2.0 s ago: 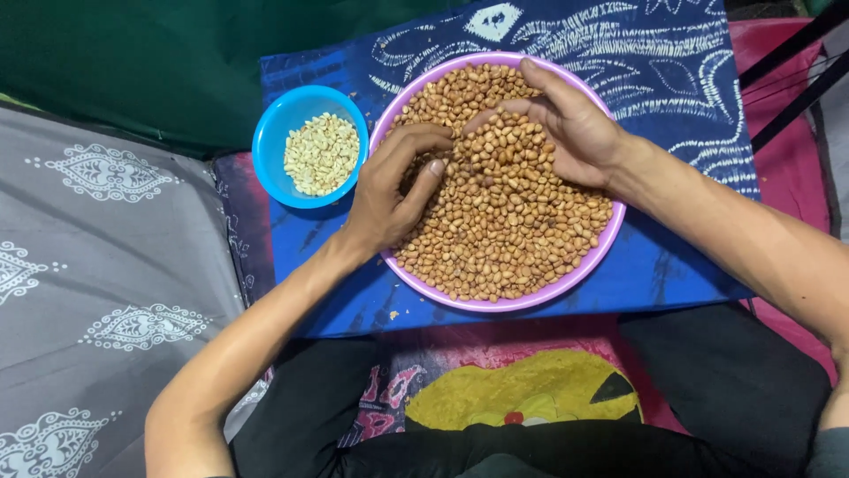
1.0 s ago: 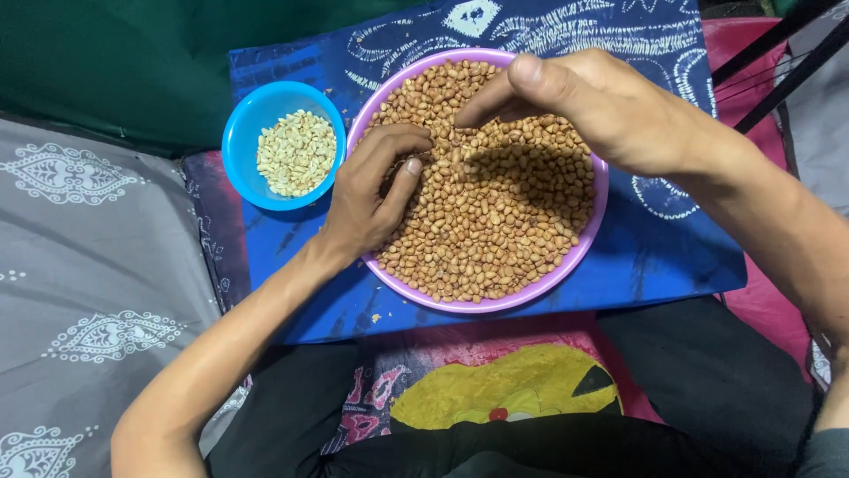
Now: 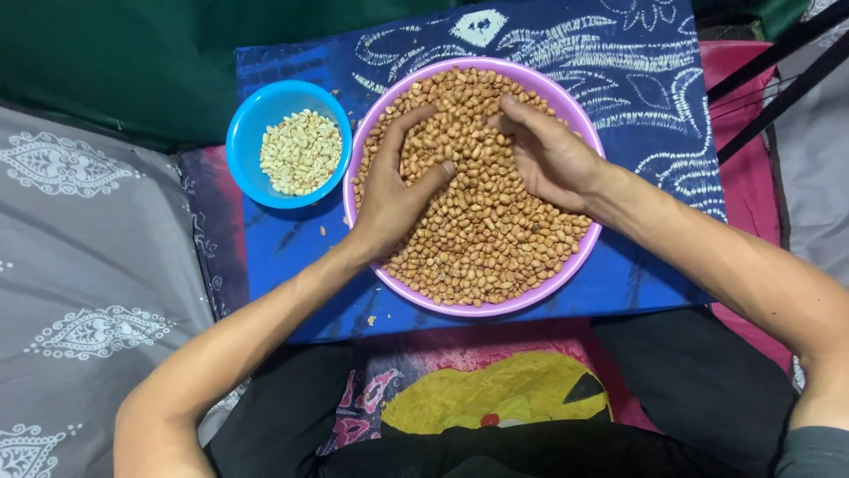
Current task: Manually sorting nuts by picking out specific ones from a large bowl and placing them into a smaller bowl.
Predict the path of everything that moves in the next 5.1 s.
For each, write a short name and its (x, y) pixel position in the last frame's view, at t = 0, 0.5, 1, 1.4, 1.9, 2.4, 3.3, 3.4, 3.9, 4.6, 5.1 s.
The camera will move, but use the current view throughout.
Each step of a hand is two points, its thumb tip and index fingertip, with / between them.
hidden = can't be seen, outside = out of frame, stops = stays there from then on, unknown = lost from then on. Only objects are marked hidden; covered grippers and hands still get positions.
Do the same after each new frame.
handful of brown peanuts: hidden (479, 160) (487, 158) (498, 148) (503, 149) hidden hidden hidden hidden hidden hidden
left hand: (454, 168)/(434, 106) (424, 159)/(430, 116) (421, 160)/(434, 115) (429, 177)/(436, 117) (437, 192)/(443, 121) (436, 185)/(447, 119) (431, 182)/(445, 123) (428, 172)/(444, 117) (405, 154)/(445, 126) (400, 150)/(455, 130) (391, 147)/(450, 133)
right hand: (510, 101)/(485, 115) (521, 99)/(498, 121) (527, 94)/(505, 135) (543, 85)/(481, 110) (538, 105)/(483, 129) (481, 184)/(469, 179) (485, 173)/(473, 166) (469, 205)/(449, 186) (457, 214)/(455, 174) (473, 214)/(466, 165) (484, 261)/(443, 200)

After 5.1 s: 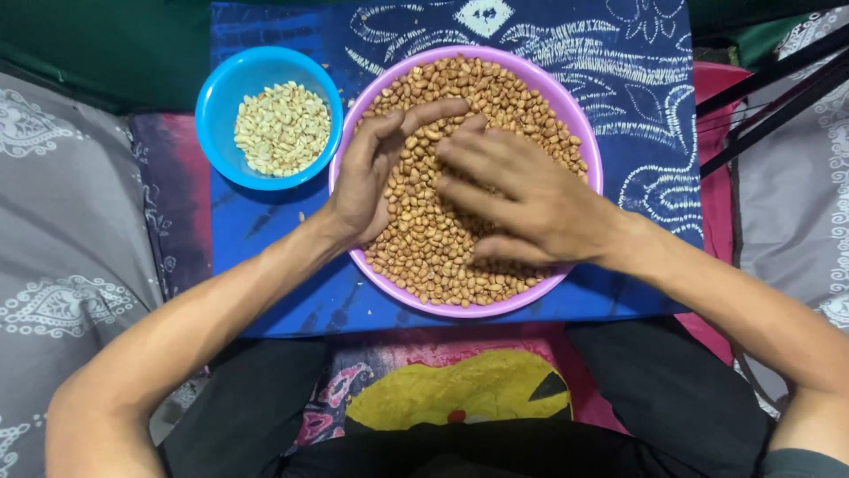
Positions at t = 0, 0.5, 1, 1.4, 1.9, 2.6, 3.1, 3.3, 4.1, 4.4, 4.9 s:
left hand: (392, 118)/(456, 112) (398, 114)/(460, 107) (396, 111)/(466, 99) (398, 110)/(467, 98) (395, 109)/(467, 98) (393, 109)/(465, 101) (391, 107)/(459, 101) (385, 105)/(458, 97) (409, 88)/(486, 80) (438, 113)/(505, 101) (450, 144)/(464, 90)
right hand: (478, 252)/(441, 183) (479, 245)/(444, 169) (466, 251)/(437, 167) (486, 241)/(460, 174) (490, 205)/(478, 172) (493, 216)/(485, 201) (474, 212)/(447, 183) (472, 212)/(444, 176) (510, 171)/(505, 148) (531, 157)/(529, 133) (548, 160)/(529, 115)

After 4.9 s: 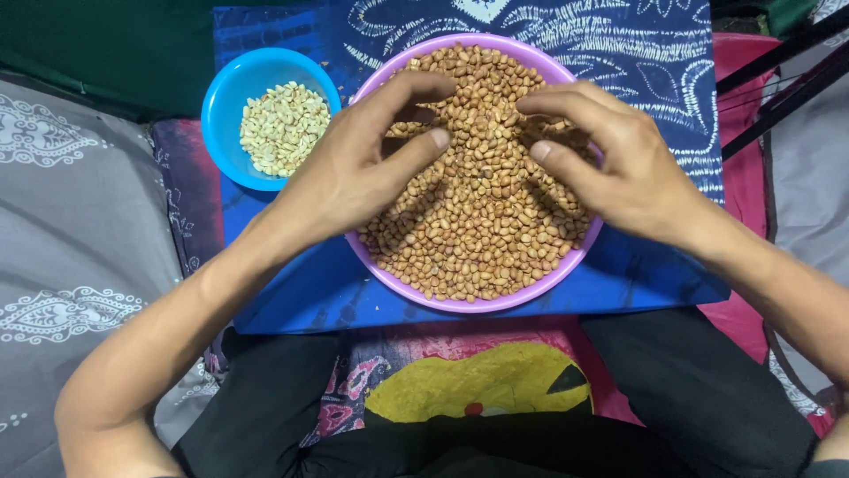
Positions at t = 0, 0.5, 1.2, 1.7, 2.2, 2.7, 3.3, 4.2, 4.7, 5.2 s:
handful of brown peanuts: hidden hidden (472, 155) (476, 151) (486, 146) (510, 125) hidden hidden hidden hidden
single pale peanut: hidden hidden hidden hidden hidden hidden hidden (441, 165) (297, 85) hidden
left hand: (438, 143)/(451, 87) (457, 171)/(438, 122) (427, 184)/(430, 106) (415, 186)/(434, 105) (407, 175)/(427, 115) (406, 181)/(438, 114) (389, 160)/(435, 110) (389, 163)/(437, 111) (406, 152)/(418, 143) (404, 188)/(438, 114)
right hand: (544, 152)/(523, 106) (506, 122)/(484, 115) (517, 92)/(464, 111) (532, 89)/(457, 112) (550, 78)/(471, 105) (585, 47)/(483, 88) (532, 137)/(495, 136) (442, 162)/(454, 158) (311, 82)/(289, 81) (509, 153)/(484, 141)

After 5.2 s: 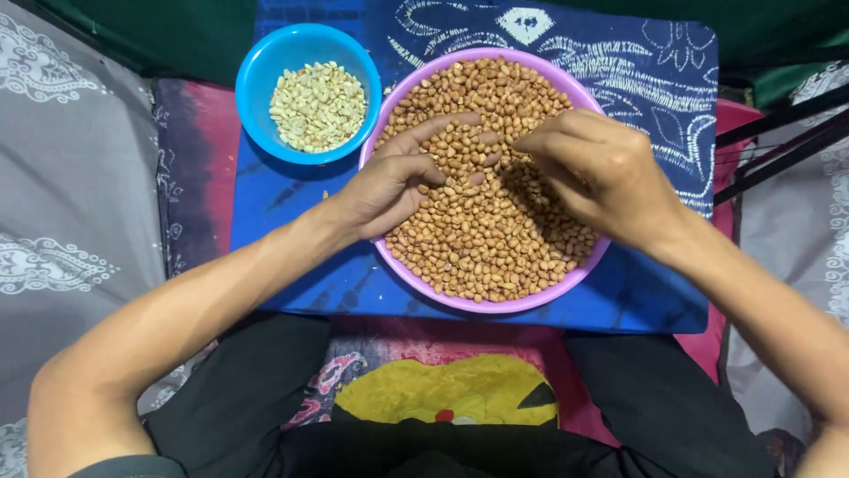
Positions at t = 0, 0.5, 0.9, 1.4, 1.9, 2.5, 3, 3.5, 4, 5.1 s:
handful of brown peanuts: (456, 154) (459, 163) (460, 159) (534, 107) (514, 155) (561, 132) hidden hidden hidden hidden
left hand: (432, 184)/(475, 117) (443, 152)/(477, 122) (426, 124)/(486, 117) (495, 54)/(572, 42) (534, 112)/(587, 138) (452, 144)/(483, 50) (473, 214)/(504, 188) (460, 235)/(480, 216) (437, 182)/(459, 170) (454, 215)/(453, 200)
right hand: (540, 164)/(519, 148) (491, 174)/(481, 150) (514, 161)/(499, 138) (596, 122)/(506, 120) (567, 109)/(512, 101) (634, 54)/(527, 95) (625, 79)/(524, 117) (559, 163)/(546, 162) (548, 175)/(540, 160) (531, 192)/(530, 179)

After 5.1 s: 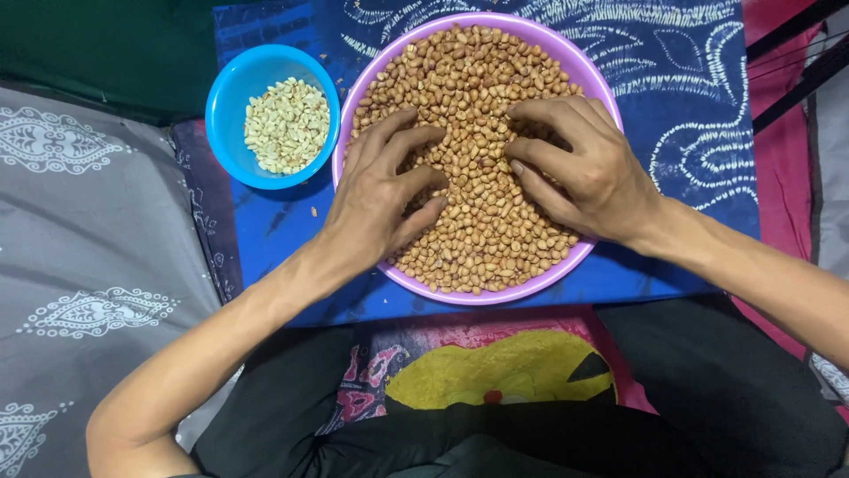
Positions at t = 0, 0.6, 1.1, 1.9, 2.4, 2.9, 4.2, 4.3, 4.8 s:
left hand: (441, 202)/(439, 187) (454, 192)/(445, 183) (464, 195)/(473, 140) (456, 185)/(459, 152) (399, 141)/(406, 111) (410, 137)/(416, 83) (477, 157)/(481, 140) (473, 140)/(476, 131) (449, 139)/(468, 127)
right hand: (515, 165)/(511, 151) (517, 158)/(512, 148) (514, 164)/(491, 137) (520, 156)/(499, 139) (542, 117)/(525, 77) (535, 132)/(511, 97) (546, 120)/(521, 88) (547, 122)/(518, 91) (549, 115)/(521, 89)

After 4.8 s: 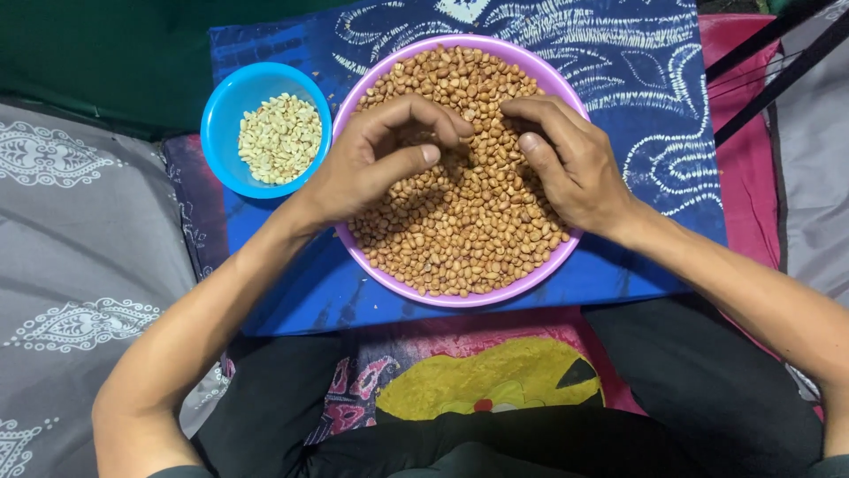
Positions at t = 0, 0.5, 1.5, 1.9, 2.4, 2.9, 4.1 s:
left hand: (436, 153)/(454, 142) (406, 308)/(424, 290) (404, 227)/(424, 220) (375, 290)/(387, 276) (412, 235)/(448, 208) (423, 307)/(446, 284) (375, 257)/(383, 248)
right hand: (527, 130)/(502, 108) (524, 268)/(503, 262) (520, 201)/(481, 205) (565, 274)/(538, 258) (513, 208)/(462, 180) (534, 297)/(490, 280) (554, 234)/(517, 213)

